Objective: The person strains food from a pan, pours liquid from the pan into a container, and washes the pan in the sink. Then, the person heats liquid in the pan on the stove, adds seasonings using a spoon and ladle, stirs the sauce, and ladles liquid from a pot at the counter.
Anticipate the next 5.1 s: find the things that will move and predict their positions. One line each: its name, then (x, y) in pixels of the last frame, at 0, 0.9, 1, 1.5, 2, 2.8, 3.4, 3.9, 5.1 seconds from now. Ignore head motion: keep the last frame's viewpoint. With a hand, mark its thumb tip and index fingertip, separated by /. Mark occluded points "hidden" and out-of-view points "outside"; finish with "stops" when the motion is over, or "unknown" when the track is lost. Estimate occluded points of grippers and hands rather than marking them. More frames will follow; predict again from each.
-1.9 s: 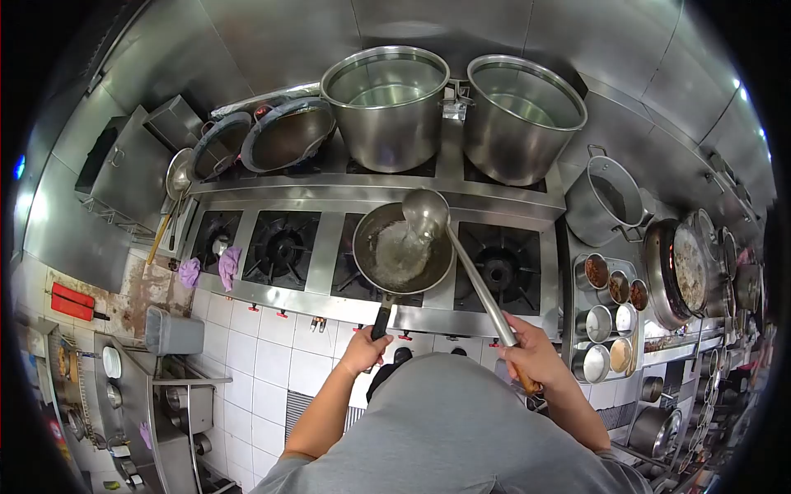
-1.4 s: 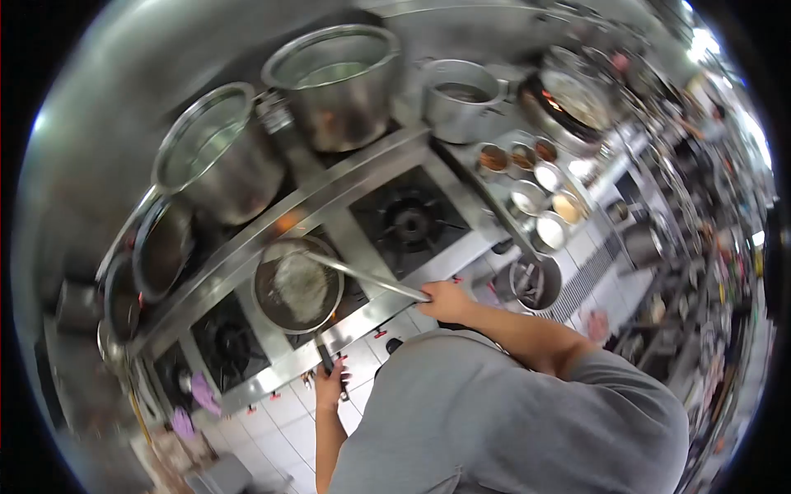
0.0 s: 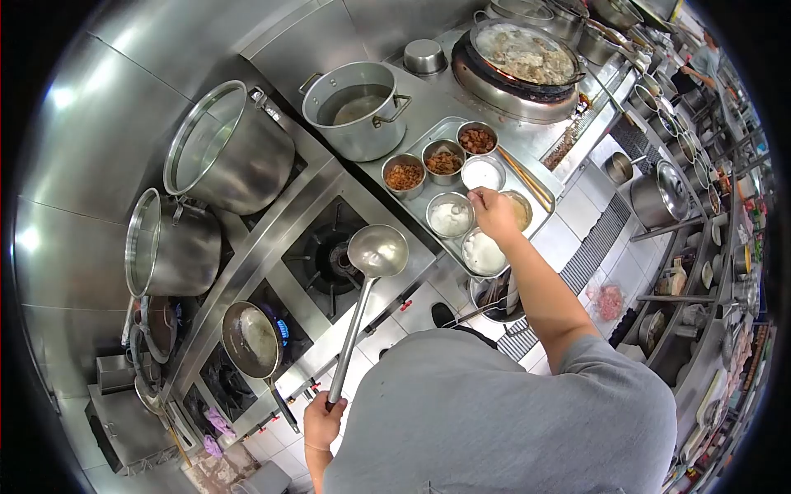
long steel ladle with wooden grip: (362, 303) (378, 298) (381, 294) (400, 291) (414, 286) (416, 278) (401, 273) (246, 319) hidden
small metal seasoning spoon: (466, 206) (467, 206) (474, 200) (498, 239) (527, 224) (530, 210) hidden hidden hidden
left hand: (343, 401)/(339, 404) (354, 392)/(343, 393) (355, 387)/(344, 388) (356, 385)/(343, 381) (362, 378)/(348, 371) (366, 369)/(351, 367) (364, 357)/(351, 349) (316, 410)/(279, 404) outside
right hand: (473, 196)/(473, 195) (487, 190)/(482, 194) (490, 187)/(484, 191) (511, 223)/(513, 227) (547, 210)/(539, 218) (554, 193)/(548, 200) (534, 197)/(556, 181) (287, 356)/(278, 344) (276, 359)/(285, 366)

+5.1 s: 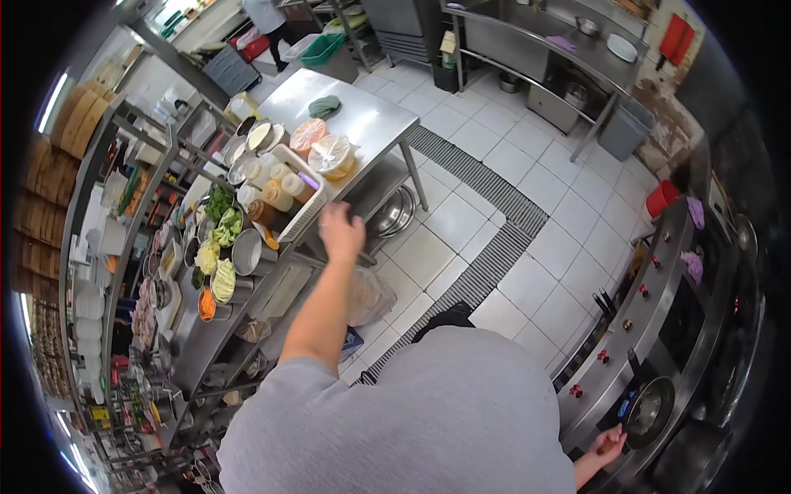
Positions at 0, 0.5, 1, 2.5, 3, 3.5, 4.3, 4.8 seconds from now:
long steel ladle with wooden grip: hidden (634, 415) (636, 420) (645, 433) (649, 417) (646, 405) (621, 433) (560, 479)
squeeze bottle of dark sauce: (261, 212) (275, 189) hidden (668, 284) (686, 286) (691, 284) (696, 298) (696, 336)
left hand: (356, 218)/(346, 205) (286, 196)/(263, 192) (285, 177)/(250, 187) (661, 275)/(659, 252) (676, 285)/(680, 266) (681, 285)/(686, 270) (686, 299)/(691, 288) (686, 339)/(691, 334)
right hand: (627, 432)/(622, 425) (631, 419)/(625, 422) (628, 425)/(621, 423) (620, 442)/(616, 443) (622, 424)/(623, 432) (622, 409)/(619, 420) (598, 431)/(594, 426) (531, 441)/(529, 452)

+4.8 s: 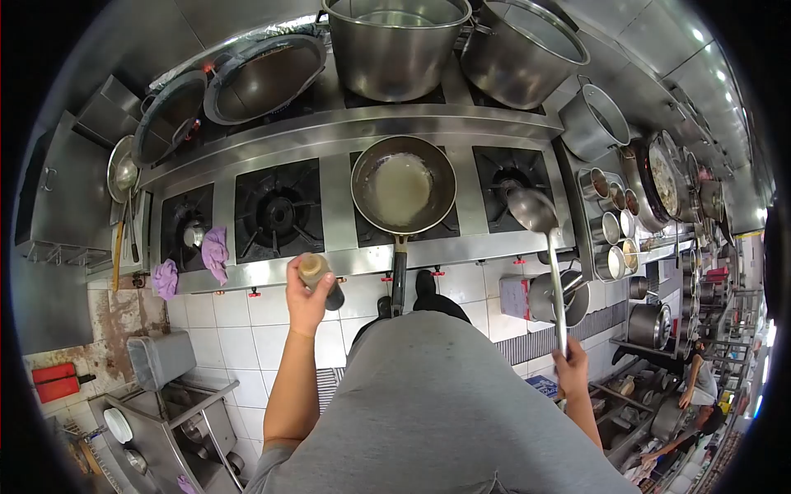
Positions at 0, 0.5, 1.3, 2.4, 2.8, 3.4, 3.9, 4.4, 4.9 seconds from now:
long steel ladle with wooden grip: (554, 264) (437, 240) (465, 205) (452, 196) (458, 207) (460, 204) (465, 206) (459, 198) hidden
squeeze bottle of dark sauce: (320, 279) (380, 269) (405, 283) (407, 284) (401, 288) (402, 290) (406, 288) (392, 334) outside
left hand: (329, 274)/(309, 258) (397, 221)/(386, 236) (426, 242)/(403, 253) (431, 244)/(406, 256) (422, 251)/(396, 262) (425, 254)/(398, 264) (427, 252)/(397, 263) (416, 324)/(378, 316) outside
right hand: (555, 356)/(560, 341) (488, 295)/(477, 286) (518, 244)/(517, 243) (513, 236)/(507, 228) (512, 243)/(507, 241) (512, 241)/(507, 239) (515, 239)/(512, 237) (505, 232)/(495, 225) (409, 306)/(385, 292)

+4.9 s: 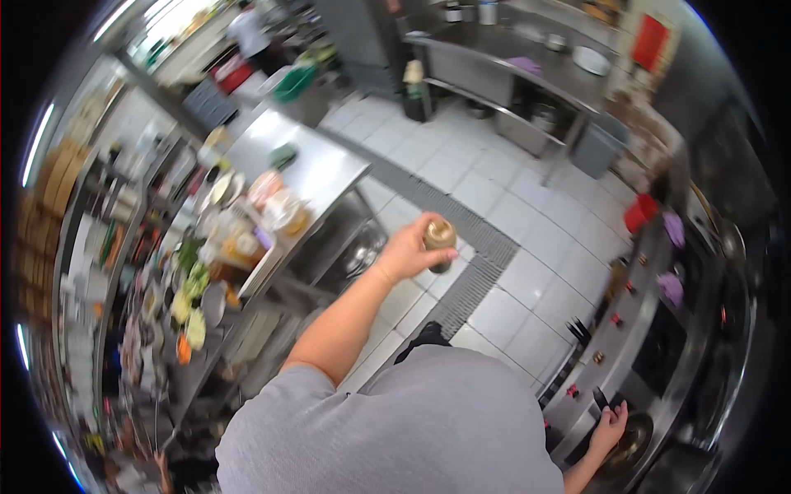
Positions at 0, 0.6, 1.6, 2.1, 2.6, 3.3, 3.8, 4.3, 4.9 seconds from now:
squeeze bottle of dark sauce: (439, 241) (200, 256) hidden hidden hidden hidden hidden (202, 250) hidden
translucent squeeze bottle with pale cap: hidden (227, 227) (230, 213) (440, 221) (630, 435) (612, 486) (537, 289) (256, 192) hidden
left hand: (454, 255)/(440, 224) (235, 249)/(216, 242) (226, 207)/(212, 207) (435, 233)/(424, 205) (406, 277)/(399, 263) (434, 276)/(429, 271) (499, 262)/(511, 226) (259, 194)/(244, 180) (277, 179)/(267, 170)
right hand: (608, 410)/(624, 401) (485, 328)/(495, 307) (472, 311)/(480, 292) (437, 245)/(458, 207) (618, 440)/(631, 444) (605, 487)/(615, 488) (522, 293)/(544, 276) (374, 227)/(378, 195) (597, 405)/(616, 409)

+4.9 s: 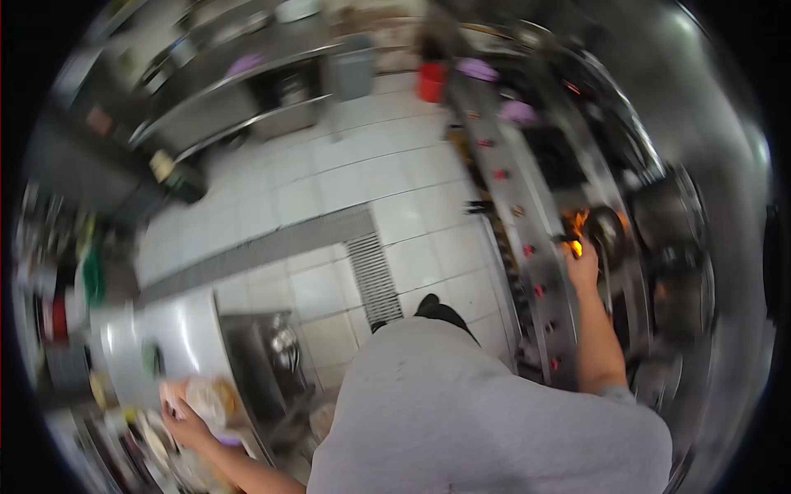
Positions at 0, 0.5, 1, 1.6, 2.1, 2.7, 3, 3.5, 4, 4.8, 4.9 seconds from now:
long steel ladle with wooden grip: hidden (596, 268) (592, 269) (588, 321) (449, 484) outside outside outside outside stops
left hand: (178, 401)/(163, 402) (351, 302)/(345, 296) (355, 261)/(352, 258) (393, 201)/(386, 200) (444, 264)/(451, 264) (480, 357)/(481, 358) (497, 403)/(495, 397) (527, 468)/(523, 463) (501, 475)/(496, 471) stops
right hand: (568, 250)/(583, 236) (602, 306)/(598, 305) (595, 295)/(593, 297) (552, 347)/(552, 352) (421, 472)/(421, 475) outside outside outside outside stops

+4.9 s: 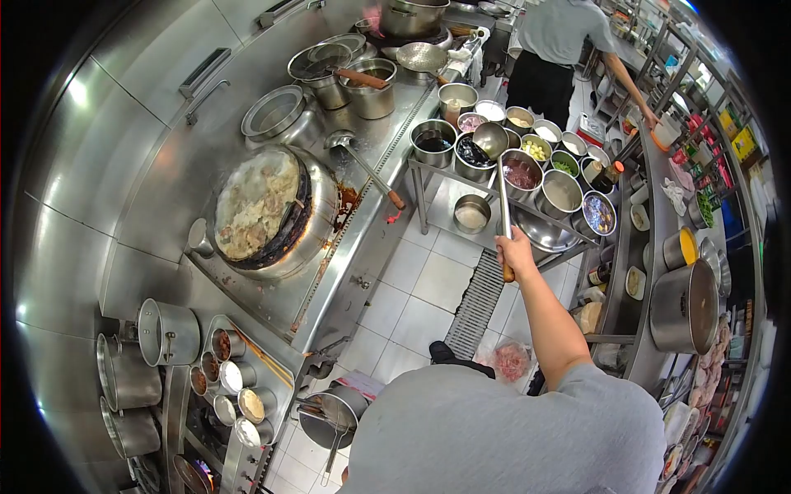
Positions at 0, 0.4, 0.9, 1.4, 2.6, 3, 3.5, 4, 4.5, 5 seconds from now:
long steel ladle with wooden grip: (502, 191) (501, 188) (503, 187) (497, 182) outside outside outside outside stops
left hand: (357, 453)/(359, 455) (359, 451)/(362, 452) (362, 458)/(365, 458) (369, 477)/(369, 477) outside outside outside outside outside outside
right hand: (497, 239)/(499, 231) (497, 228)/(498, 225) (501, 225)/(499, 221) (497, 213)/(490, 211) outside outside outside outside outside outside

